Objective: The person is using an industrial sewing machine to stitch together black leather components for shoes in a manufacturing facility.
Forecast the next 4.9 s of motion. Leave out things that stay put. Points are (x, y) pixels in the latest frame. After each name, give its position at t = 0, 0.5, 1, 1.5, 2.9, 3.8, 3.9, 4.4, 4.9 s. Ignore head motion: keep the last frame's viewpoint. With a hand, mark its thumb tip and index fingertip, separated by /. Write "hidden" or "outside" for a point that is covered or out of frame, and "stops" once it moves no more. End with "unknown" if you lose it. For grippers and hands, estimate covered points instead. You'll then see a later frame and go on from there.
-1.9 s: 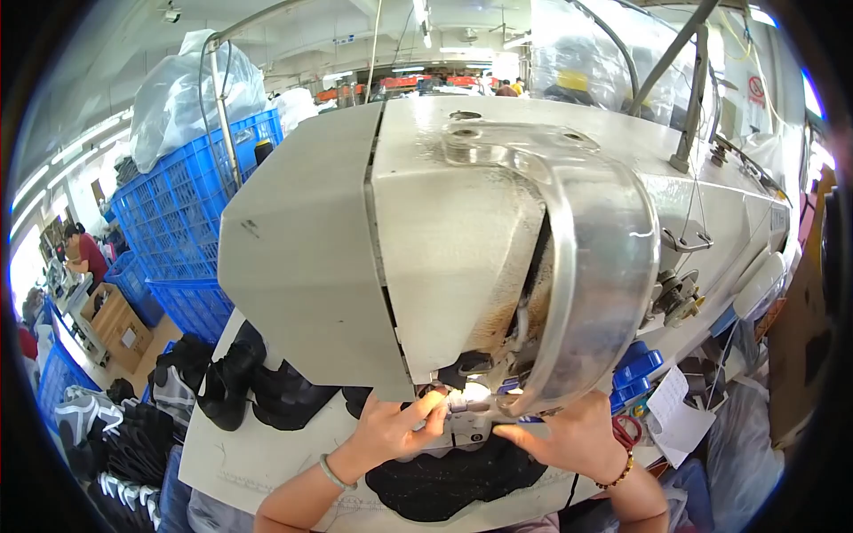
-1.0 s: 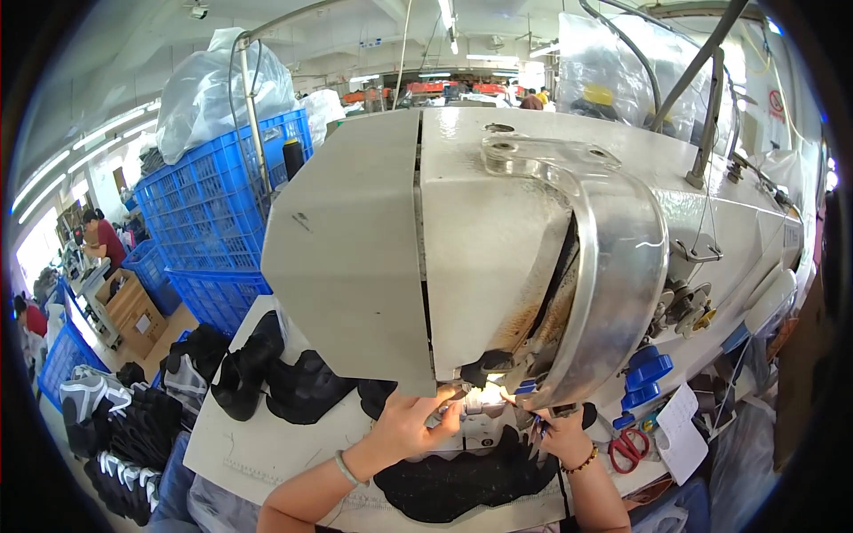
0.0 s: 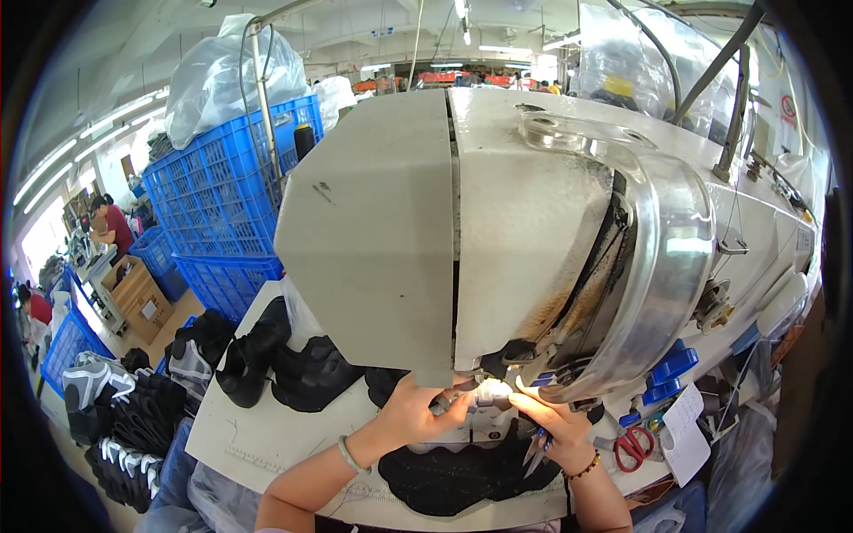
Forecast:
blue thread snips: (537, 450) (543, 446) (563, 431) (568, 430) (424, 527) (495, 462) (496, 462) (518, 466) (523, 465)
black shoe heel panel: (488, 393) (486, 393) (495, 396) (492, 397) (408, 493) (460, 464) (461, 464) (467, 466) (472, 466)
left hand: (467, 401)/(467, 379) (467, 401)/(465, 381) (462, 402)/(465, 385) (460, 399)/(461, 387) (399, 507)/(384, 496) (450, 465)/(446, 420) (450, 465)/(446, 421) (447, 462)/(445, 428) (457, 459)/(457, 440)
right hand: (525, 430)/(522, 409) (530, 430)/(520, 408) (535, 421)/(526, 410) (533, 421)/(522, 403) (451, 503)/(426, 469) (494, 458)/(504, 453) (493, 458)/(503, 453) (494, 459)/(492, 445) (495, 457)/(493, 446)

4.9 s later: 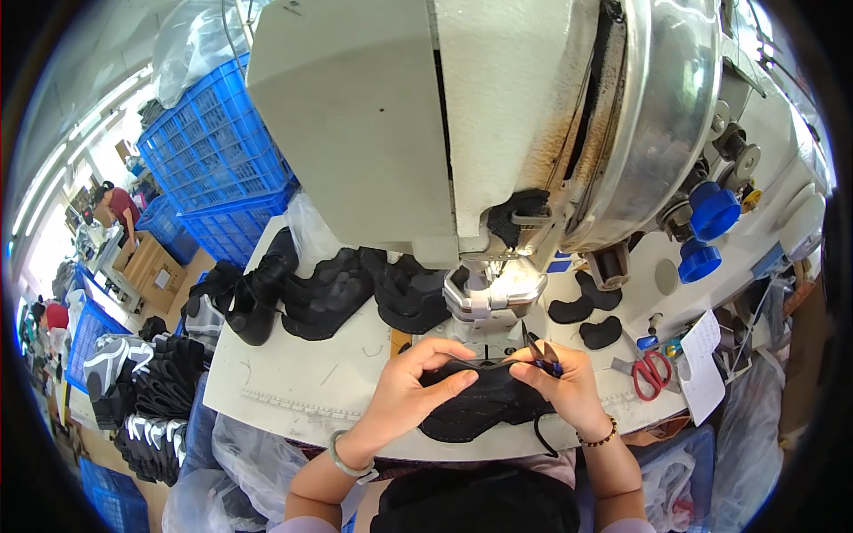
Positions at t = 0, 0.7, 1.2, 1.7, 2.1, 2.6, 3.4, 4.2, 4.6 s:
blue thread snips: (541, 354) (596, 392) (624, 395) stops
black shoe heel panel: (485, 381) (351, 279) (328, 293) stops
black shoe heel panel: hidden (467, 400) (467, 400) (471, 398) (488, 379) (493, 378) (479, 320) stops
small curved black patch: (601, 333) (601, 333) (599, 333) (547, 365) (480, 377) (505, 375) (490, 306) stops
left hand: (470, 376)/(470, 354) (357, 273)/(357, 268) (424, 317)/(426, 292) (452, 391)/(436, 367) (478, 396)/(486, 363) (479, 377)/(490, 350) (465, 323)/(460, 293) (465, 323)/(460, 297) (460, 314)/(456, 294)
right hand: (510, 373)/(507, 362) (595, 407)/(605, 391) (601, 356)/(601, 337) (546, 372)/(552, 367) (492, 398)/(491, 389) (526, 386)/(544, 370) (516, 322)/(526, 302) (518, 327)/(510, 318) (518, 332)/(506, 316)

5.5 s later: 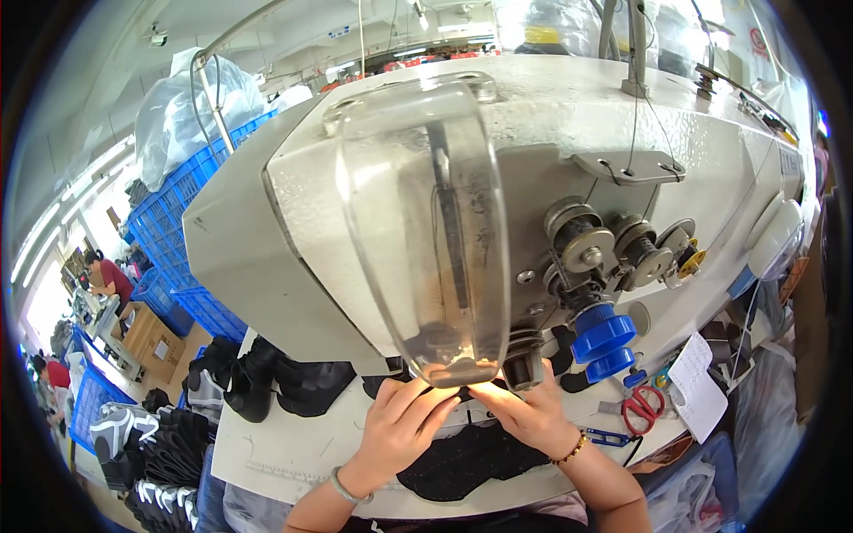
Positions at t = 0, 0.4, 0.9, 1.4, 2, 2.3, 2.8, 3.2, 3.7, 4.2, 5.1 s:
black shoe heel panel: (461, 394) (453, 400) (448, 394) (451, 390) (450, 391) (455, 388) (452, 397) (445, 388) (450, 391) (459, 395) (429, 388)
left hand: (450, 404)/(448, 387) (443, 406)/(442, 390) (438, 401)/(430, 376) (443, 401)/(433, 374) (438, 399)/(431, 375) (439, 402)/(441, 377) (429, 409)/(444, 384) (425, 398)/(435, 379) (424, 399)/(438, 375) (443, 403)/(441, 389) (439, 401)/(439, 383)
right hand: (484, 398)/(472, 386) (487, 403)/(471, 386) (494, 399)/(474, 389) (498, 397)/(475, 388) (498, 398)/(473, 388) (491, 398)/(474, 392) (482, 403)/(470, 388) (473, 395)/(460, 378) (479, 393)/(467, 377) (506, 402)/(481, 382) (488, 388)/(461, 375)

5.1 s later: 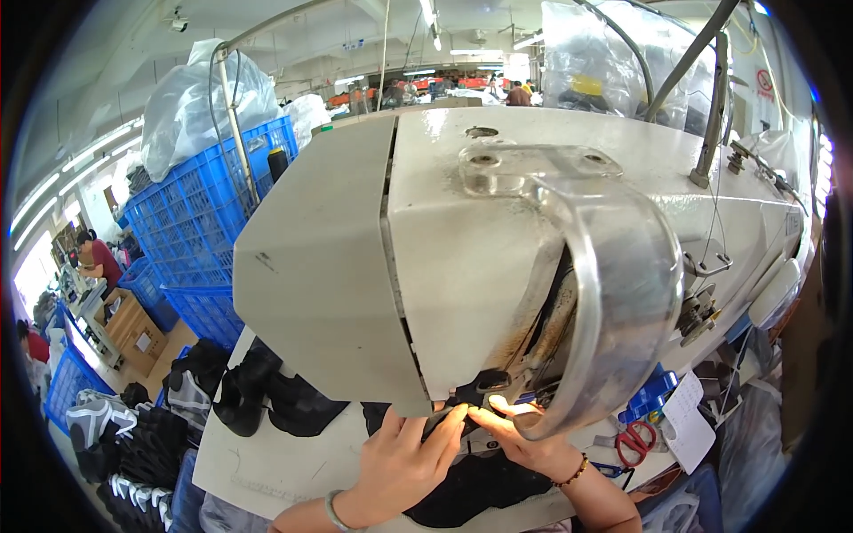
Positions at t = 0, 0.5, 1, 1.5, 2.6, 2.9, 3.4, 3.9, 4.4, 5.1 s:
black shoe heel panel: (453, 416) (471, 415) (468, 416) (472, 414) (478, 416) (474, 417) (471, 419) (473, 420) (479, 413) (483, 411)
left hand: (464, 430)/(468, 413) (465, 426)/(470, 406) (467, 430)/(473, 411) (469, 427)/(478, 407) (467, 426)/(470, 410) (455, 428)/(471, 404) (432, 431)/(456, 415) (434, 438)/(454, 415) (442, 439)/(456, 415) (458, 439)/(459, 420)
right hand: (509, 420)/(487, 406) (501, 422)/(489, 405) (501, 424)/(494, 406) (499, 422)/(495, 406) (496, 423)/(496, 410) (496, 437)/(496, 427) (453, 435)/(449, 453) (451, 442)/(451, 455) (450, 443)/(449, 451) (465, 441)/(454, 446)

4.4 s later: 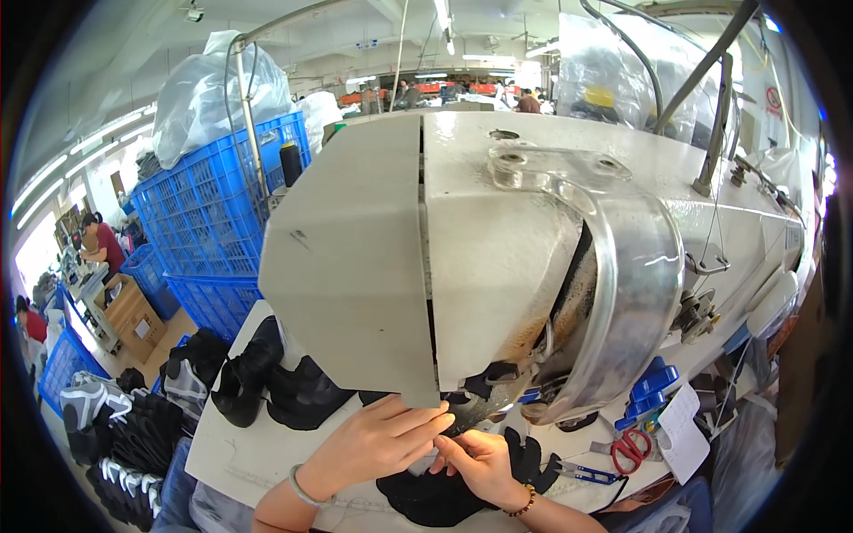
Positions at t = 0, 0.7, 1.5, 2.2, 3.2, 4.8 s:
black shoe heel panel: (465, 414) (469, 412) (479, 421) (470, 442) (473, 437) (468, 434)
left hand: (429, 439)/(442, 416) (445, 440)/(445, 421) (459, 443)/(463, 418) (451, 438)/(461, 420) (448, 447)/(457, 427) (444, 441)/(459, 429)
right hand: (437, 443)/(436, 452) (452, 442)/(441, 447) (474, 436)/(460, 441) (475, 437)/(482, 454) (476, 438)/(475, 454) (487, 449)/(472, 448)

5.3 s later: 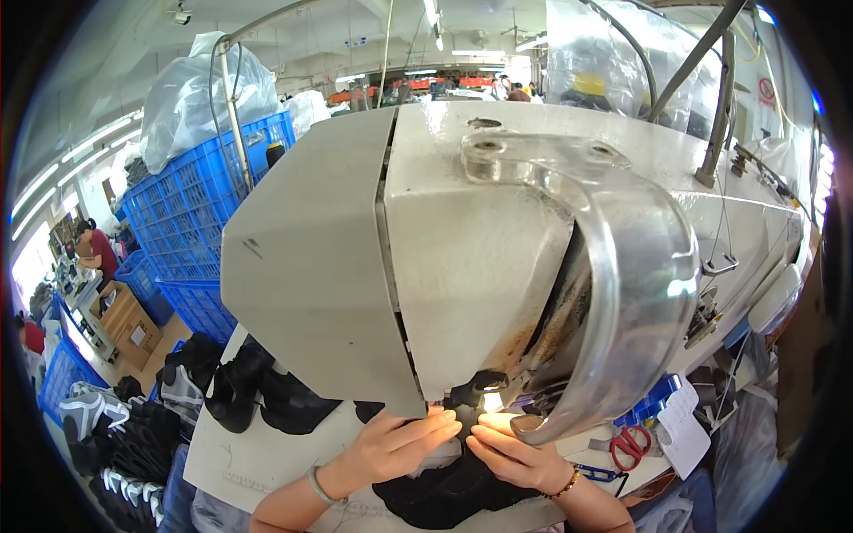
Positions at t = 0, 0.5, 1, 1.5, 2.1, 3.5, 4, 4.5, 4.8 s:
black shoe heel panel: (465, 429) (468, 427) (471, 427) (476, 429) (483, 437) (482, 441) (489, 445) (502, 443) (499, 441)
small curved black patch: (467, 417) (468, 410) (472, 410) (473, 412) (473, 410) (475, 400) (468, 413) stops
left hand: (433, 436)/(452, 427) (433, 436)/(456, 417) (437, 434)/(457, 413) (440, 434)/(456, 417) (448, 429)/(449, 412) (443, 421)/(439, 404) (440, 424)/(442, 408) (443, 424)/(451, 406) (433, 428)/(448, 412)
right hand: (487, 452)/(472, 445) (490, 450)/(470, 441) (499, 447)/(471, 437) (506, 448)/(473, 435) (490, 442)/(480, 427) (501, 442)/(466, 418) (482, 446)/(477, 422) (486, 442)/(484, 416) (489, 439)/(484, 418)

